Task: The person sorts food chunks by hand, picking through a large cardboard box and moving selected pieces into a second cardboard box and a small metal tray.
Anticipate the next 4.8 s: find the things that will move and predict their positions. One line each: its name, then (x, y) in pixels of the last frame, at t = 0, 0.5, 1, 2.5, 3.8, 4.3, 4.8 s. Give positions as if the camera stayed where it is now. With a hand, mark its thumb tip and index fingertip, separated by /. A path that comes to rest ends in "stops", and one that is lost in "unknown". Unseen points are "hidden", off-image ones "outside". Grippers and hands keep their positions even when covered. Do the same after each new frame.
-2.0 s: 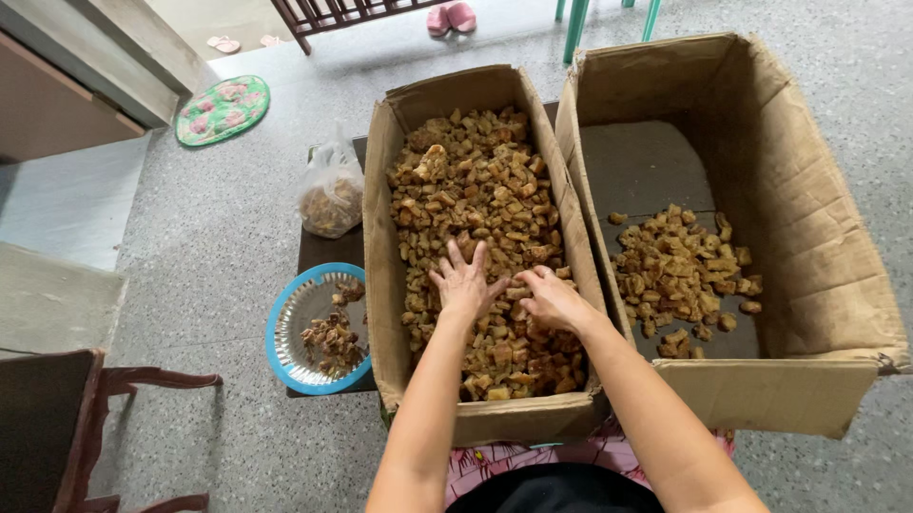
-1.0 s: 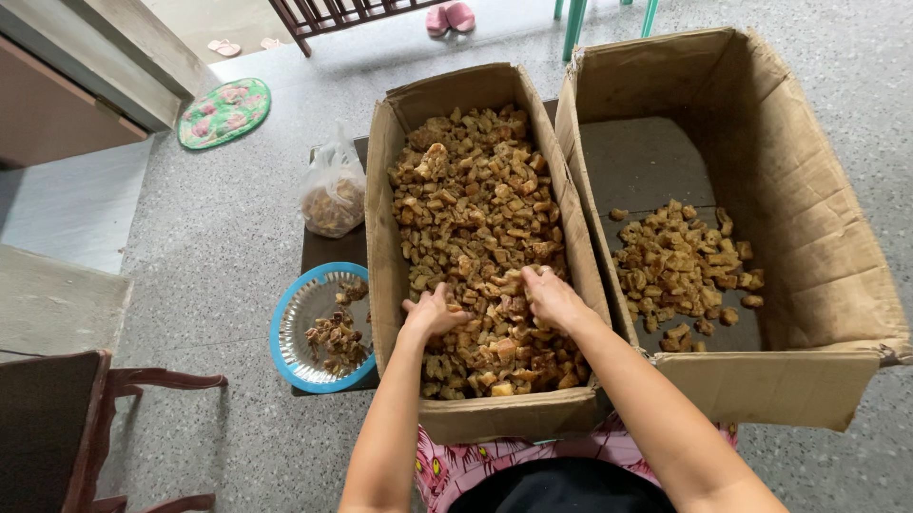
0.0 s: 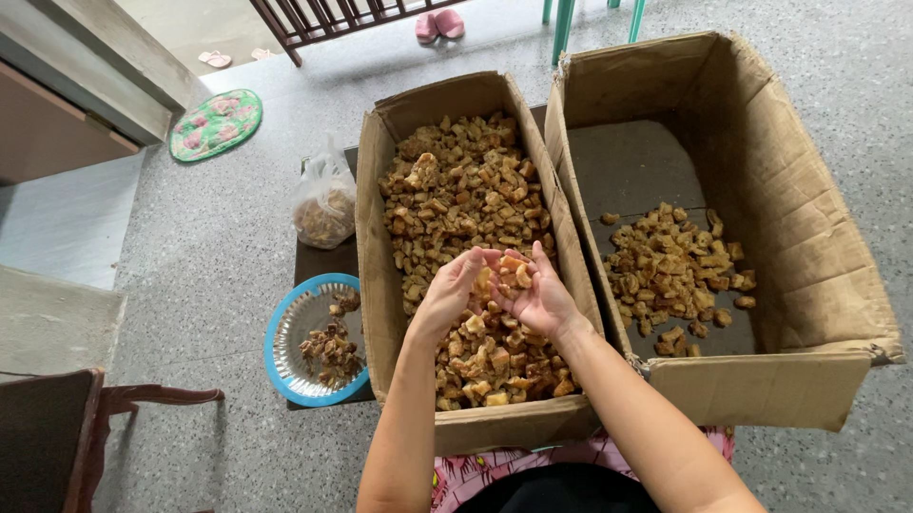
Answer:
left hand: (477, 252)/(499, 256) (504, 263)/(515, 239) (498, 273)/(484, 234) (458, 259)/(482, 255) (498, 276)/(499, 271) (467, 255)/(477, 251) (461, 248)/(484, 252)
right hand: (541, 245)/(507, 255) (545, 244)/(504, 249) (517, 261)/(499, 262) (514, 263)/(495, 266) (508, 260)/(495, 284) (513, 261)/(491, 272) (514, 255)/(491, 267)

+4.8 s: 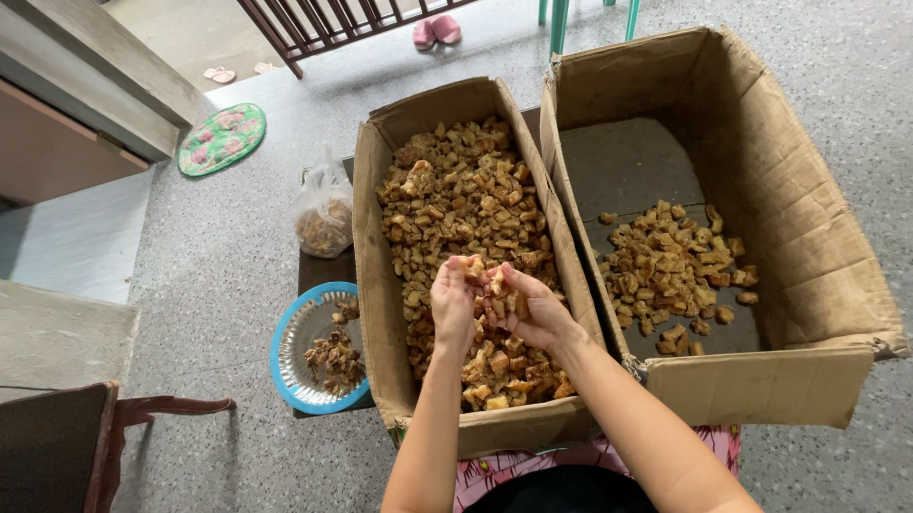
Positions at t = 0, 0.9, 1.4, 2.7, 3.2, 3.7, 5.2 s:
handful of golden fried chunks: (494, 288) (538, 264) (623, 273) hidden hidden hidden hidden
handful of golden fried chunks: hidden hidden hidden (477, 289) (484, 296) (486, 296) (535, 284)
left hand: (453, 257)/(476, 259) (437, 277)/(438, 270) (455, 288)/(445, 272) (451, 287)/(464, 275) (459, 286)/(473, 282) (476, 292)/(474, 272) (480, 286)/(489, 276)
right hand: (505, 262)/(483, 274) (557, 232)/(532, 240) (627, 227)/(650, 207) (497, 282)/(482, 274) (487, 279)/(487, 292) (492, 276)/(485, 288) (538, 247)/(524, 252)

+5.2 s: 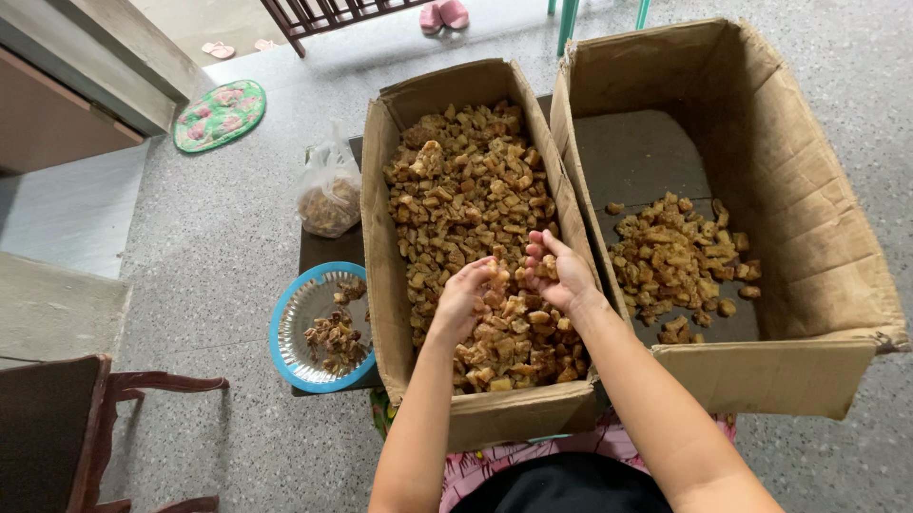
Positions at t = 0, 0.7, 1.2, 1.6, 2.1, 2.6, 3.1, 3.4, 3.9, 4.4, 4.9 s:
handful of golden fried chunks: (544, 268) (510, 272) (507, 264) (520, 270) (538, 241) (544, 244) (530, 257) (553, 246) (544, 251) (508, 270) (502, 270)
left hand: (489, 267)/(497, 258) (478, 216)/(496, 221) (451, 221)/(474, 217) (491, 223)/(507, 214) (539, 301)/(520, 254) (497, 336)/(493, 304) (501, 234)/(512, 226) (504, 252)/(508, 247) (486, 262)/(492, 246) (488, 261)/(495, 251) (471, 253)/(491, 255)
right hand: (548, 231)/(533, 235) (526, 229)/(503, 250) (534, 232)/(516, 244) (544, 236)/(507, 246) (572, 214)/(532, 210) (584, 211)/(538, 211) (563, 225)/(511, 230) (576, 213)/(552, 219) (560, 216)/(545, 226) (499, 257)/(494, 256) (499, 259)/(491, 255)

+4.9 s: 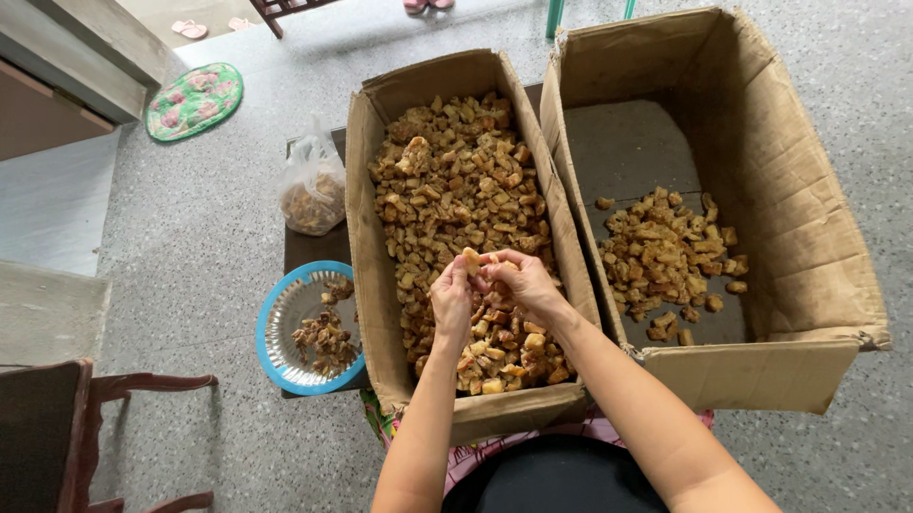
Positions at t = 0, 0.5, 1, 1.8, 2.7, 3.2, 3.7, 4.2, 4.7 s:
handful of golden fried chunks: (492, 275) (514, 263) (562, 239) hidden hidden hidden hidden hidden hidden
handful of golden fried chunks: hidden hidden hidden hidden (491, 322) (498, 264) (513, 263) (514, 262) (531, 263)
left hand: (460, 258)/(481, 259) (508, 271)/(498, 236) (469, 277)/(463, 267) (548, 354)/(541, 295) (503, 339)/(506, 314) (484, 241)/(499, 236) (474, 257)/(478, 245) (507, 282)/(514, 265) (469, 310)/(422, 275)
right hand: (489, 264)/(481, 260) (538, 221)/(498, 238) (580, 205)/(562, 205) (519, 236)/(515, 227) (525, 248)/(520, 240) (520, 233)/(488, 243) (524, 238)/(494, 232) (535, 232)/(498, 232) (545, 229)/(530, 236)

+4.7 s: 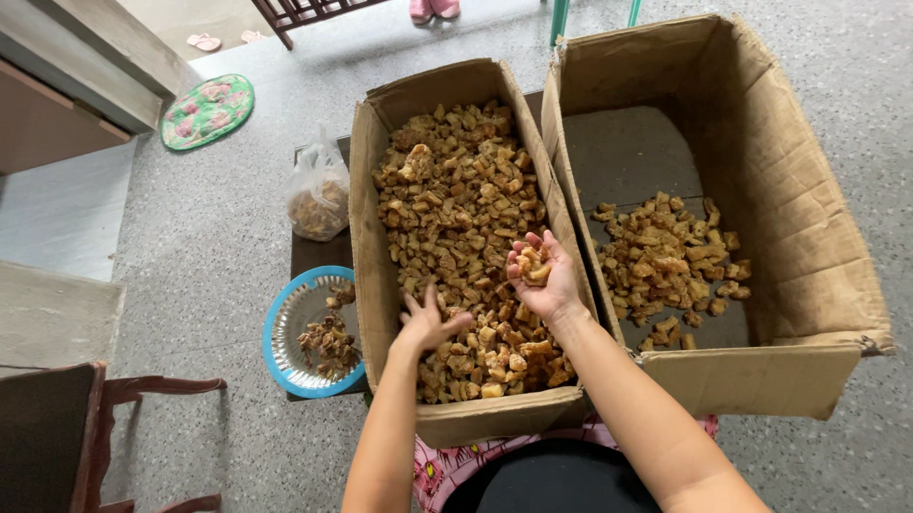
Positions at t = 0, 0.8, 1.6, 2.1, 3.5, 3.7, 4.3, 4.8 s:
handful of golden fried chunks: (534, 265) (517, 267) (503, 266) (517, 267) (503, 268) (503, 273) (501, 280) (498, 280)
left hand: (472, 311)/(427, 276) (480, 260)/(484, 239) (473, 247)/(486, 239) (438, 241)/(450, 224) (480, 251)/(478, 233) (496, 252)/(489, 244) (484, 253)/(480, 243) (486, 251)/(482, 243)
right hand: (548, 232)/(533, 238) (553, 228)/(512, 230) (543, 227)/(500, 230) (543, 227)/(509, 229) (519, 247)/(490, 247) (520, 243)/(489, 248) (500, 260)/(488, 258) (501, 256)/(487, 260)

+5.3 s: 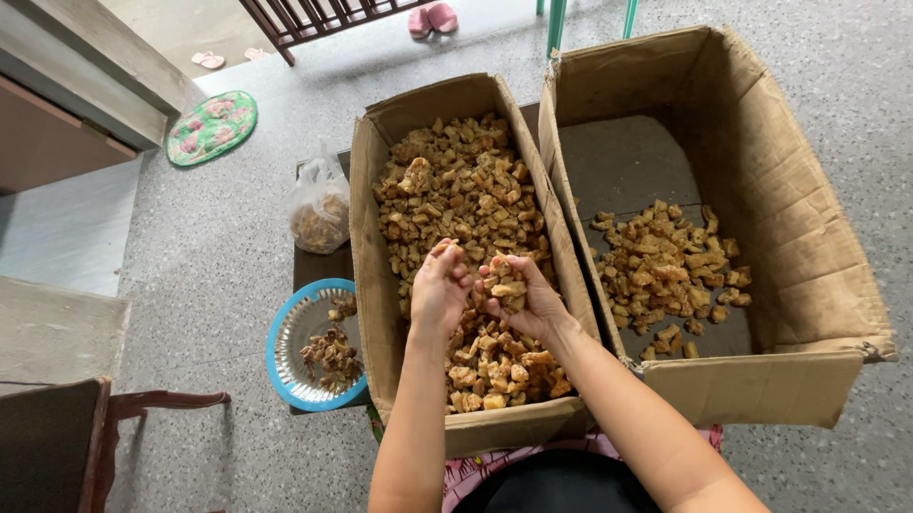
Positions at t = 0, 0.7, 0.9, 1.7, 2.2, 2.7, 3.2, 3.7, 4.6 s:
handful of golden fried chunks: (505, 285) (502, 271) (505, 275) (643, 257) hidden hidden hidden hidden hidden
handful of golden fried chunks: hidden hidden hidden hidden hidden (485, 302) (493, 283) (499, 281) (499, 277)
left hand: (450, 249)/(450, 245) (470, 258)/(479, 236) (476, 264)/(466, 235) (492, 306)/(466, 276) (497, 315)/(468, 295) (480, 289)/(476, 282) (476, 256)/(479, 249) (482, 254)/(487, 247) (479, 275)/(479, 263)
right hand: (509, 253)/(495, 260) (520, 241)/(493, 245) (521, 243)/(495, 244) (643, 217)/(665, 201) (495, 251)/(497, 241) (506, 256)/(497, 260) (525, 244)/(481, 254) (519, 250)/(477, 257) (526, 249)/(492, 256)

